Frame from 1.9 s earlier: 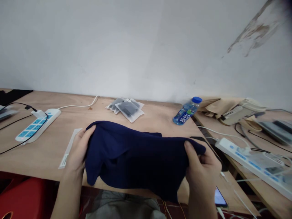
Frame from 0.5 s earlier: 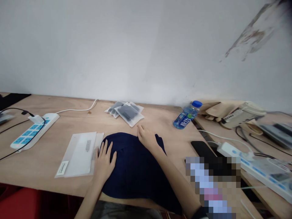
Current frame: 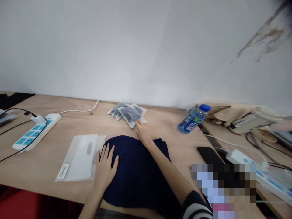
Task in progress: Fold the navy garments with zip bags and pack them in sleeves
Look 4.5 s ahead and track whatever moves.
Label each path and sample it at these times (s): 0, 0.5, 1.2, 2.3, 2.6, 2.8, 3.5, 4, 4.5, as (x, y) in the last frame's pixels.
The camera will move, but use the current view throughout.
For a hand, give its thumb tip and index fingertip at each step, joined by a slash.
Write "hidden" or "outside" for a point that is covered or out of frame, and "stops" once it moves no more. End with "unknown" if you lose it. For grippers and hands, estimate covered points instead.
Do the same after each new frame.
frosted zip bag: (132, 116) (141, 153) (150, 171) (153, 170) (153, 173) (151, 169) (151, 163) (143, 164) (129, 161)
navy garment: (131, 114) (140, 153) (148, 170) (149, 170) (149, 172) (148, 169) (147, 162) (138, 163) (126, 162)
left hand: (116, 156)/(115, 145) (109, 154)/(117, 151) (119, 147)/(119, 143) (125, 141)/(126, 135) (124, 145)/(122, 137) (129, 157)/(131, 151) (124, 156)/(129, 153) (118, 145)/(122, 143) (154, 170)/(164, 162)
right hand: (138, 125)/(134, 121) (152, 157)/(146, 148) (177, 174)/(175, 167) (173, 162)/(168, 157) (178, 173)/(176, 166) (174, 169)/(174, 165) (170, 165)/(177, 162) (171, 166)/(168, 160) (158, 167)/(154, 170)

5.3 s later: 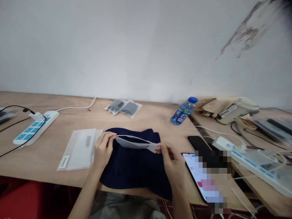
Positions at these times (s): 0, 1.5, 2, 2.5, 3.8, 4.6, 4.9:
frosted zip bag: (136, 144) (127, 148) (114, 140) (82, 151) (76, 152) stops
navy garment: (133, 142) (129, 151) (136, 147) (136, 150) (134, 142) (126, 138) (127, 136)
left hand: (112, 136)/(116, 135) (112, 131)/(116, 138) (101, 139)/(103, 142) (77, 149)/(72, 145) (128, 158)/(130, 150) (128, 147)/(119, 135) (125, 143)/(122, 141)
right hand: (163, 145)/(159, 145) (145, 147)/(136, 146) (151, 146)/(139, 141) (151, 154)/(142, 145) (135, 121)/(135, 118) (131, 132)/(129, 133) (139, 129)/(138, 129)

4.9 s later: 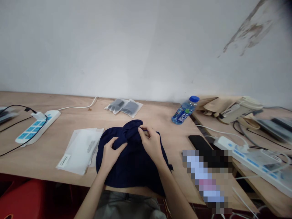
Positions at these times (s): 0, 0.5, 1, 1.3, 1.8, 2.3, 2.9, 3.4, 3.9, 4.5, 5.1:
navy garment: (128, 135) (124, 141) (124, 143) (124, 145) (116, 147) (117, 147) (125, 149) (128, 157) (131, 169) (127, 171) (125, 158)
left hand: (126, 142)/(123, 140) (118, 138)/(108, 132) (109, 135)/(104, 126) (113, 137)/(108, 134) (106, 136)/(107, 136) (92, 138)/(89, 132) (107, 154)/(109, 140) (97, 148)/(98, 148) (108, 177)/(111, 171) (139, 151)/(144, 148) (117, 125)/(117, 125)
right hand: (139, 128)/(139, 128) (136, 141)/(137, 136) (142, 134)/(140, 132) (137, 137)/(135, 136) (124, 160)/(120, 144) (141, 161)/(136, 156) (148, 146)/(149, 145) (162, 146)/(161, 144) (165, 151)/(162, 155) (154, 169)/(152, 157) (152, 160)/(153, 163)

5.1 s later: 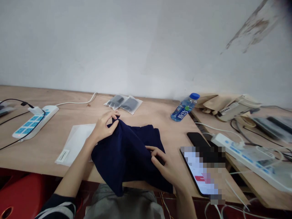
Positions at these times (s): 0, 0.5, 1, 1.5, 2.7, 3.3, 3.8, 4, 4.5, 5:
navy garment: (125, 153) (133, 151) (133, 202) (131, 150) (129, 173) stops
frosted zip bag: (131, 105) (131, 105) (131, 105) (131, 105) (131, 104) (132, 102) (126, 132) (134, 150) (136, 153) (126, 143)
navy garment: (131, 104) (131, 104) (131, 104) (131, 104) (131, 103) (130, 103) (126, 132) (134, 150) (136, 153) (130, 143)
left hand: (117, 121)/(117, 121) (109, 120)/(109, 119) (67, 170)/(63, 169) (122, 144)/(121, 132) (133, 111)/(131, 111) (136, 106)/(135, 107) (130, 142)/(130, 155) (121, 144)/(120, 156) (125, 141)/(123, 146) (110, 135)/(111, 137)
right hand: (152, 155)/(152, 158) (167, 154)/(164, 151) (194, 180)/(198, 180) (140, 143)/(140, 135) (132, 112)/(134, 112) (134, 105)/(136, 105) unknown

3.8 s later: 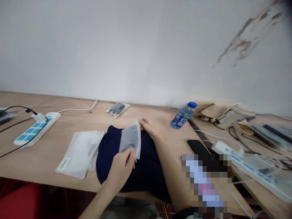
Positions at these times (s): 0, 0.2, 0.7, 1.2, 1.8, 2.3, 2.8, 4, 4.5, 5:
frosted zip bag: (130, 139) (137, 156) (138, 159) (129, 148) (91, 145) stops
navy garment: (130, 140) (136, 157) (138, 160) (132, 150) (135, 150) (122, 153) (121, 155) (131, 120) (134, 162) (134, 160)
left hand: (132, 149)/(132, 163) (123, 152)/(122, 164) (126, 149)/(124, 154) (112, 142)/(113, 145) (119, 153)/(121, 152) (111, 157)/(109, 147) (105, 150)/(107, 144) (103, 113)/(104, 113) (105, 169)/(109, 164) (113, 143)/(114, 145)

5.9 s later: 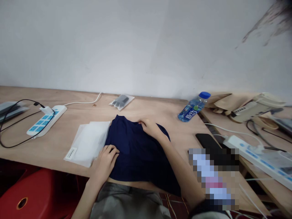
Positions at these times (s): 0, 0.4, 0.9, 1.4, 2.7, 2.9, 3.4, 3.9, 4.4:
navy garment: (130, 146) (126, 145) (130, 147) (136, 150) (138, 136) stops
frosted zip bag with dark garment: (122, 102) (122, 102) (122, 102) (122, 102) (122, 102) (123, 105) (127, 122) (132, 148) (129, 150)
left hand: (117, 154)/(120, 153) (111, 162)/(117, 159) (115, 163)/(117, 157) (117, 167)/(118, 164) (122, 108)/(121, 110) unknown
right hand: (142, 124)/(136, 125) (131, 130)/(131, 127) (145, 120)/(145, 116) (165, 170)/(162, 166) (148, 160)/(150, 146) (148, 160)/(150, 145) (149, 159)/(151, 147) (149, 141)/(147, 139) (143, 132)/(142, 133)

